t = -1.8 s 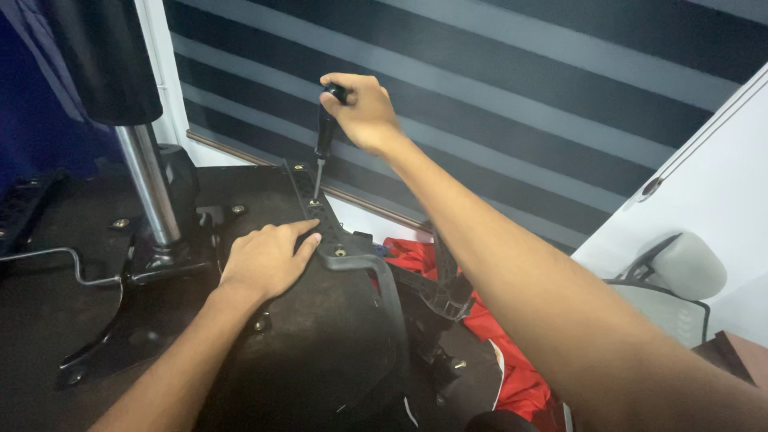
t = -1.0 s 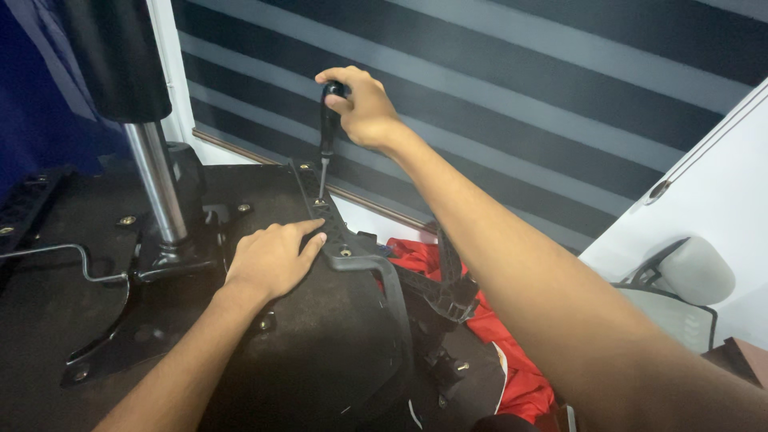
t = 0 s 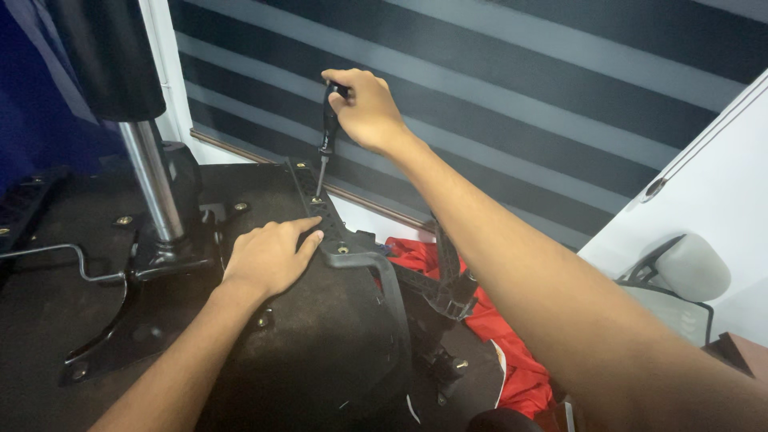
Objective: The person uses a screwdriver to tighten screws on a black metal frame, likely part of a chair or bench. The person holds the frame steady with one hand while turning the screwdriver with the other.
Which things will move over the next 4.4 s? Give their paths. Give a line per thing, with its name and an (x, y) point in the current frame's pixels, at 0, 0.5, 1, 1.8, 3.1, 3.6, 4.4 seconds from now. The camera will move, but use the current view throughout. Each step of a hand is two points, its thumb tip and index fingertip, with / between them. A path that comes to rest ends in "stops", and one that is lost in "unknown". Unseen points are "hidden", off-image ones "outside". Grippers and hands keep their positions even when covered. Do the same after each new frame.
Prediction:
right hand: (331, 98)/(326, 74) (322, 98)/(328, 76) (315, 100)/(329, 79) (312, 100)/(328, 80) (325, 105)/(329, 65) (307, 98)/(324, 71) (310, 102)/(324, 74)

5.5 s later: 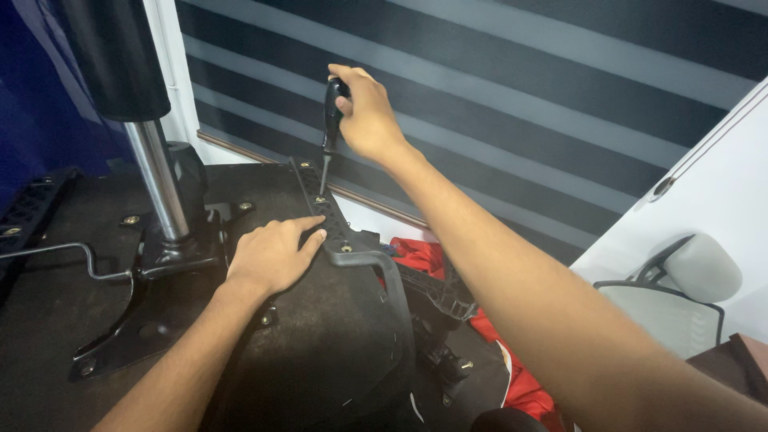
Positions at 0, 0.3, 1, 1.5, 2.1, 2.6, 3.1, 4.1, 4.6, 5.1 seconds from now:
right hand: (339, 101)/(331, 65) (309, 90)/(324, 70) (325, 91)/(333, 68) (341, 100)/(339, 66) (317, 99)/(322, 79) (311, 96)/(323, 73) (329, 97)/(330, 64) (328, 107)/(326, 76) (336, 109)/(337, 86) (337, 104)/(343, 82)

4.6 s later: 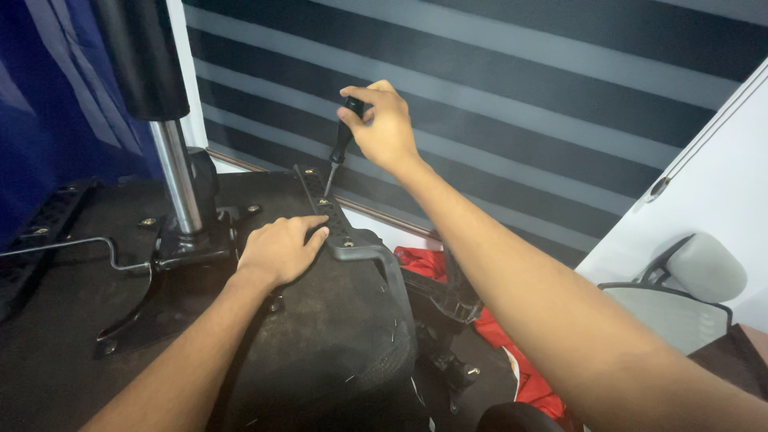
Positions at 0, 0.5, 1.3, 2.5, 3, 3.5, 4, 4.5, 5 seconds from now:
right hand: (341, 114)/(342, 93) (342, 109)/(347, 90) (336, 120)/(336, 87) (349, 121)/(351, 89) (325, 109)/(334, 88) (321, 101)/(331, 91) (339, 106)/(316, 90) (326, 101)/(329, 83) (330, 103)/(326, 83)

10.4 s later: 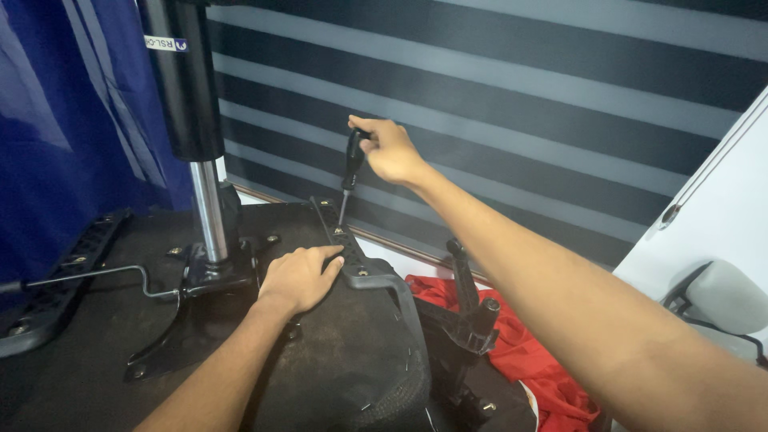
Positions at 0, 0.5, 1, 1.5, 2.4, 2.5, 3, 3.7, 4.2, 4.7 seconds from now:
right hand: (364, 145)/(352, 119) (347, 140)/(353, 122) (348, 135)/(354, 125) (357, 139)/(363, 115) (345, 145)/(340, 125) (350, 140)/(337, 120) (341, 140)/(346, 127) (337, 131)/(345, 134) (351, 143)/(342, 126) (344, 136)/(345, 128)

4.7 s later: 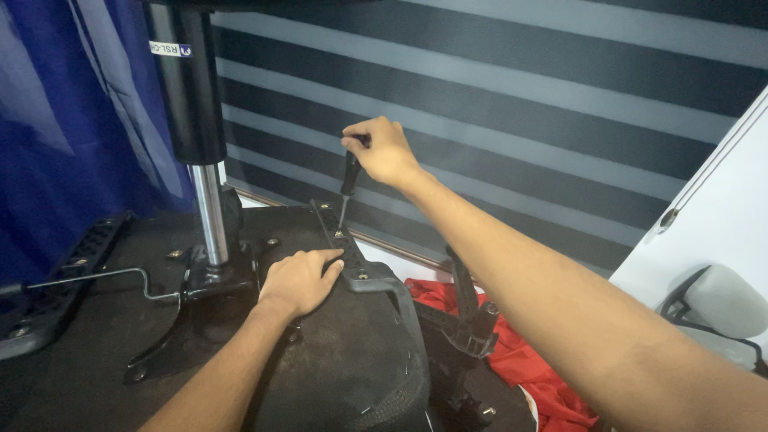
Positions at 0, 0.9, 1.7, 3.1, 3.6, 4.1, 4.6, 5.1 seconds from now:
right hand: (344, 141)/(345, 133) (340, 139)/(352, 128) (355, 141)/(355, 122) (345, 144)/(358, 122) (347, 147)/(341, 130) (343, 147)/(340, 130) (347, 145)/(341, 120) (335, 143)/(346, 126)

